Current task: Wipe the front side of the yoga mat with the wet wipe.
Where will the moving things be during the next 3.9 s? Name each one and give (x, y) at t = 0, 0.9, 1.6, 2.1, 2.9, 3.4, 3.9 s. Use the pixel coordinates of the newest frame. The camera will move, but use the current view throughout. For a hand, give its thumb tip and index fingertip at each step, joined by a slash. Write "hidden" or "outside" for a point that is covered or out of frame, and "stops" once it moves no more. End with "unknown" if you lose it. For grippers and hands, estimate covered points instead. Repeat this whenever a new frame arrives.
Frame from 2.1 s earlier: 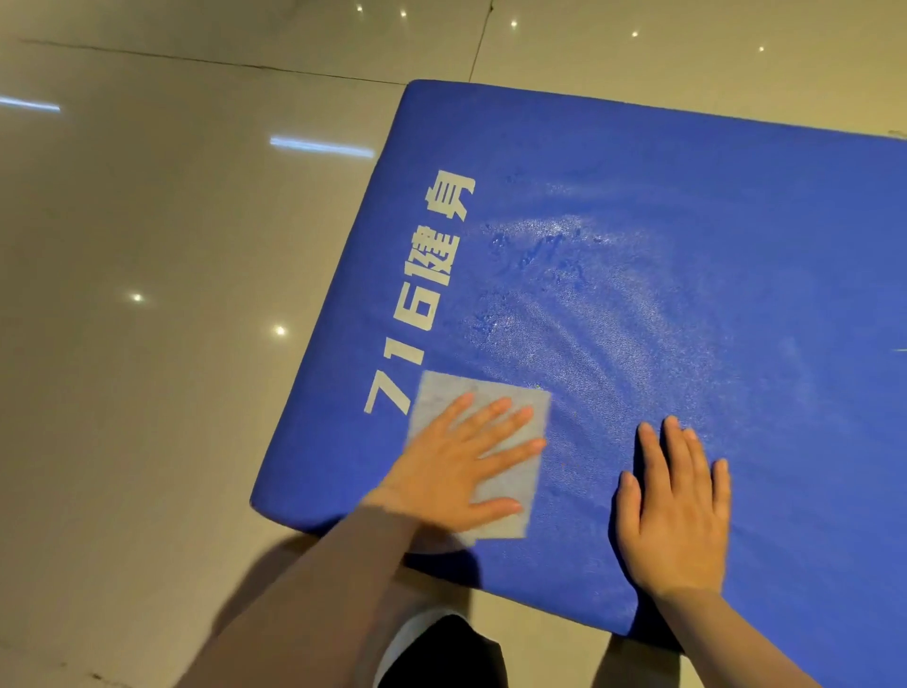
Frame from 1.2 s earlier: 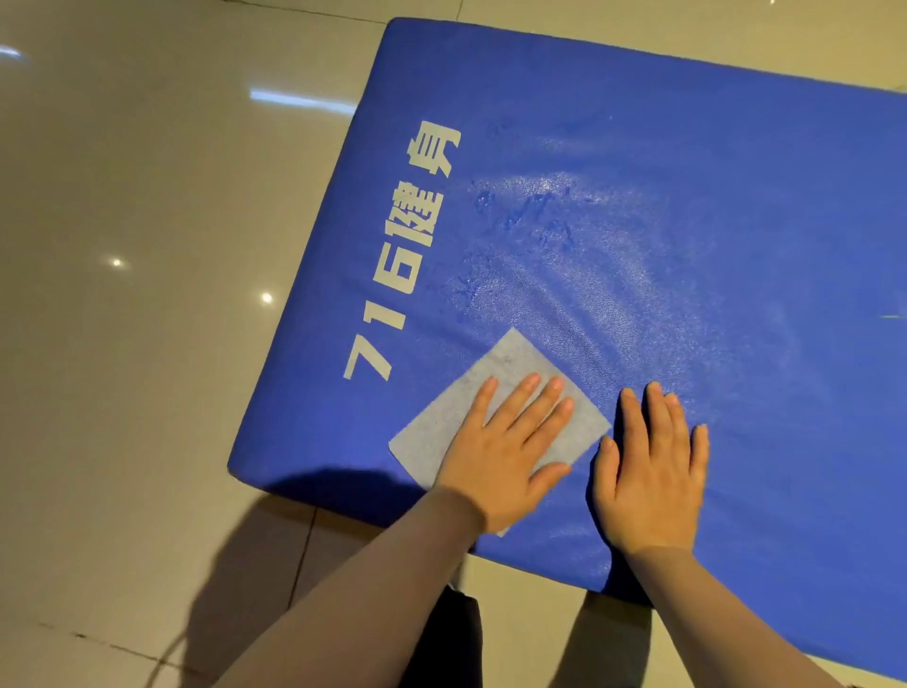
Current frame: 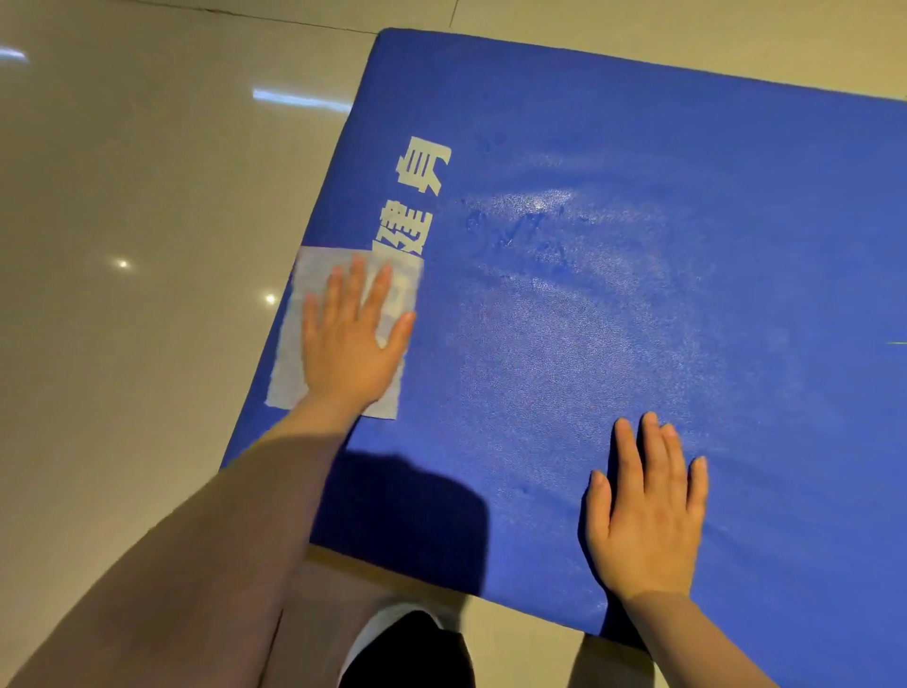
white wet wipe: (346, 333) (278, 431) (451, 454) (388, 365) (385, 239) (345, 221) (594, 217)
left hand: (405, 314)/(379, 269) (321, 406)/(296, 360) (504, 470)/(502, 414) (434, 340)/(417, 299) (413, 200)/(386, 171) (365, 193)/(342, 163) (640, 215)/(646, 182)
right hand: (606, 469)/(632, 425) (605, 467)/(632, 421) (605, 470)/(633, 423) (619, 328)/(640, 290) (666, 288)/(687, 259) stops

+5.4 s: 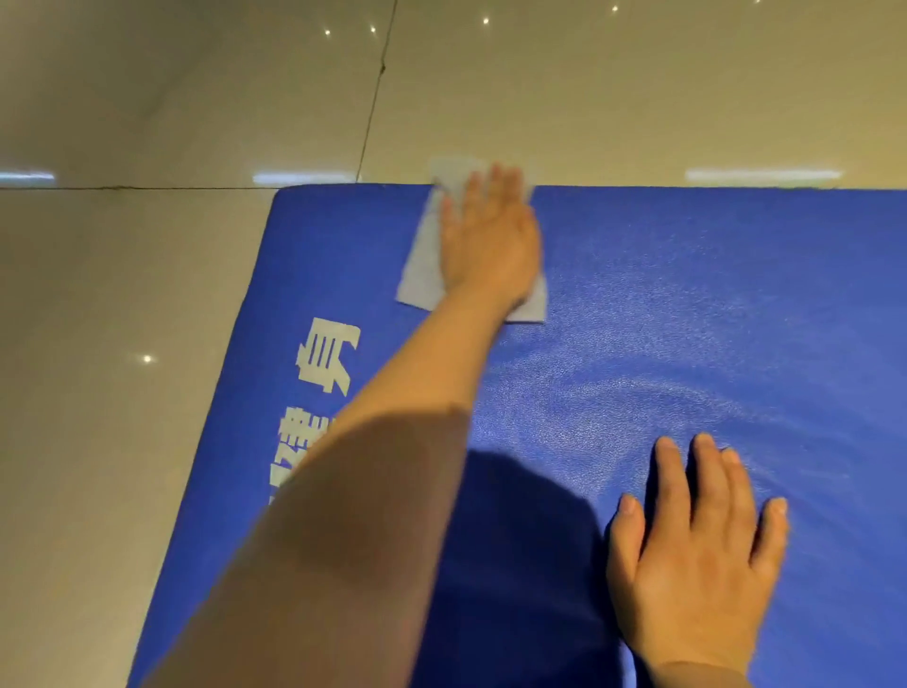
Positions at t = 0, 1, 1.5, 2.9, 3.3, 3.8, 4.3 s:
white wet wipe: (475, 244) (514, 273) (330, 275) (450, 244) (299, 252) (544, 325) (300, 273)
left hand: (515, 207)/(505, 162) (547, 277)/(548, 230) (352, 247)/(330, 207) (491, 231)/(493, 180) (321, 220)/(295, 192) (600, 314)/(595, 262) (324, 239)/(301, 208)

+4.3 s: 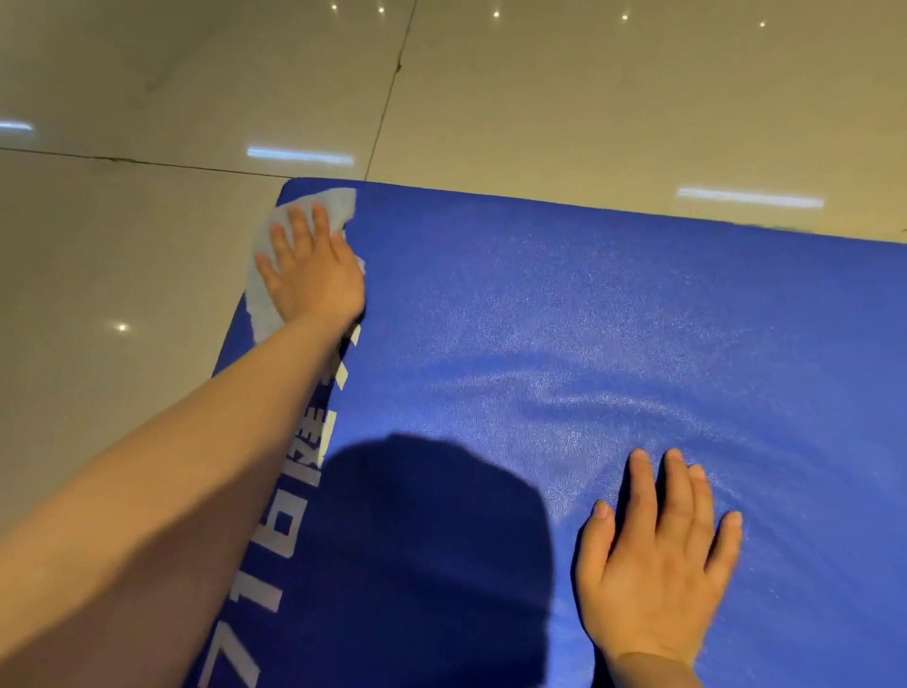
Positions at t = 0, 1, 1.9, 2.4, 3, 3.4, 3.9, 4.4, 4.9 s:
white wet wipe: (305, 265) (317, 243) (273, 332) (476, 460) (480, 482) (472, 496) (472, 496) (740, 320) (473, 276)
left hand: (331, 234)/(310, 201) (362, 222)/(348, 184) (301, 313)/(294, 265) (509, 463)/(516, 428) (529, 482)/(500, 420) (378, 531)/(366, 472) (377, 537)/(374, 476) (382, 541)/(371, 478) (383, 543)/(369, 481)
right hand: (612, 504)/(655, 458) (611, 502)/(652, 457) (612, 502)/(653, 457) (617, 506)/(655, 457) (614, 503)/(652, 455) (614, 504)/(652, 456) (530, 497)/(553, 437) (674, 293)/(724, 254) (421, 290)/(428, 234)

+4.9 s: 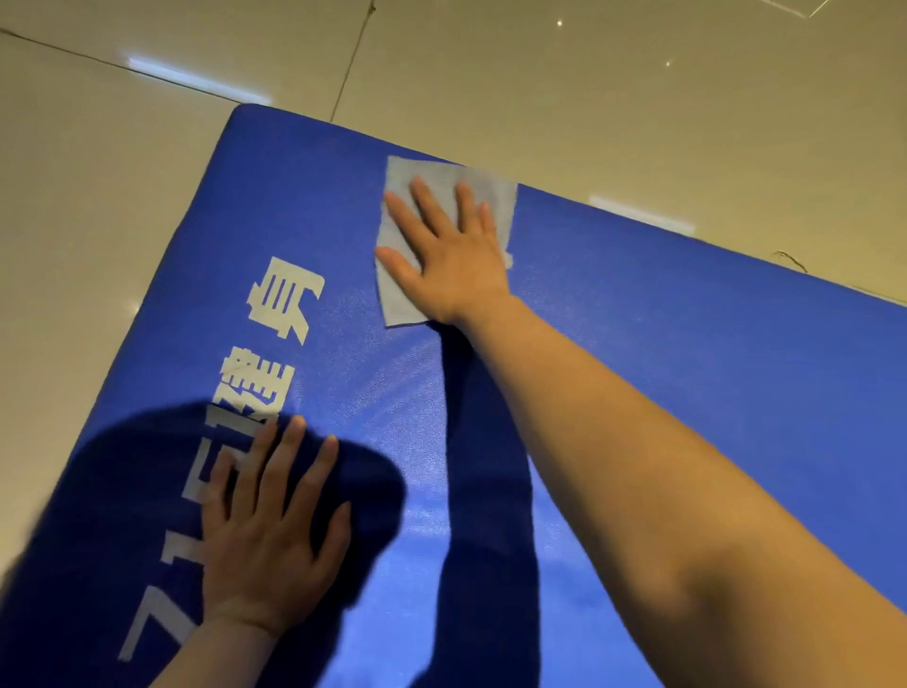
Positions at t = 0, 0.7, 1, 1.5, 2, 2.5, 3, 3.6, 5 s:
white wet wipe: (445, 241) (428, 378) (729, 469) (527, 525) (445, 610) outside outside outside (597, 627)
left hand: (339, 499)/(325, 438) (339, 492)/(321, 432) (327, 488)/(316, 430) (320, 490)/(317, 429) (245, 683)/(238, 598) outside outside outside outside/(123, 659)
right hand: (390, 248)/(399, 193) (363, 391)/(380, 339) (676, 432)/(720, 401) (454, 526)/(492, 454) (358, 615)/(416, 523) outside/(695, 677) outside outside/(332, 657) (540, 575)/(598, 536)

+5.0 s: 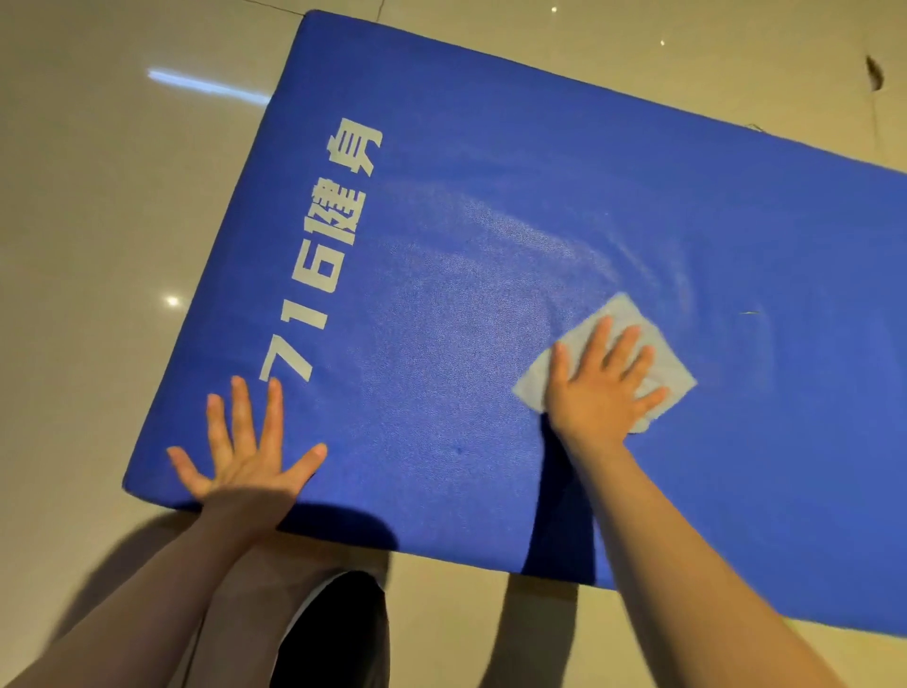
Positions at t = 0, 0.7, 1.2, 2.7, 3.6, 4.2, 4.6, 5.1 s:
white wet wipe: (605, 373) (541, 501) (315, 451) (318, 309) (418, 121) (401, 70) (517, 127) (475, 220)
left hand: (328, 431)/(262, 381) (213, 488)/(219, 453) (143, 505)/(152, 504) (237, 298)/(208, 269) (272, 311)/(238, 291) (274, 318)/(238, 289) (273, 312)/(241, 286) (271, 309)/(245, 290)
right hand: (560, 347)/(604, 324) (486, 488)/(532, 440) (228, 481)/(267, 409) (265, 321)/(276, 307) (368, 131)/(385, 87) (348, 71)/(366, 32) (492, 97)/(524, 86) (440, 207)/(455, 183)

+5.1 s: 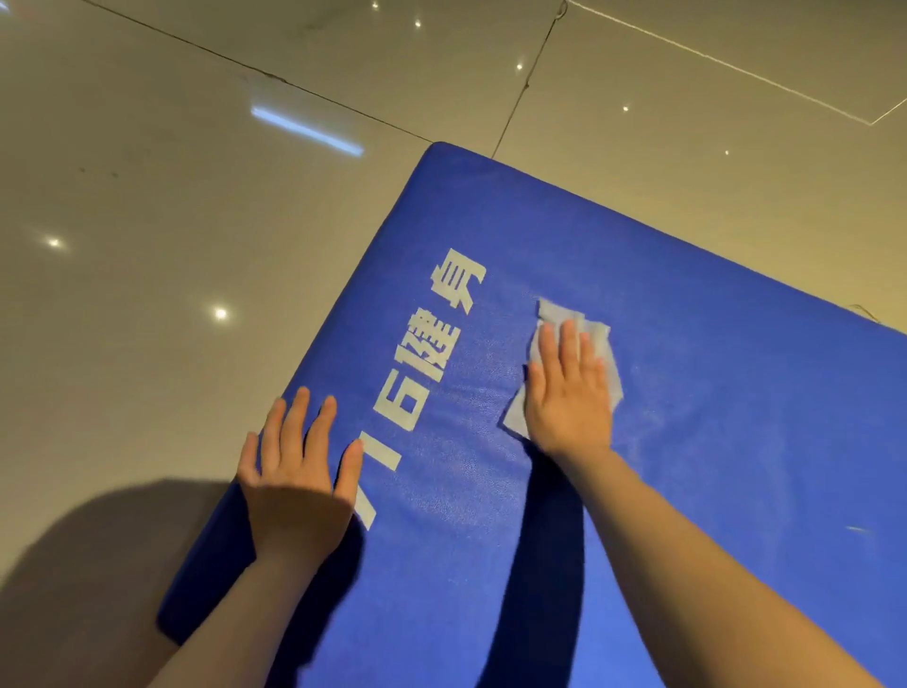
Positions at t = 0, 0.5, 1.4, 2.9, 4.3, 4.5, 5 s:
white wet wipe: (565, 373) (261, 494) (299, 583) outside outside outside outside
left hand: (345, 437)/(321, 406) (188, 629)/(186, 597) (155, 663)/(149, 596) outside outside/(407, 622) outside/(405, 622) outside/(412, 633)
right hand: (533, 359)/(548, 327) (206, 551)/(190, 490) (261, 642)/(268, 575) outside outside/(549, 664) outside/(606, 684) outside/(486, 622)

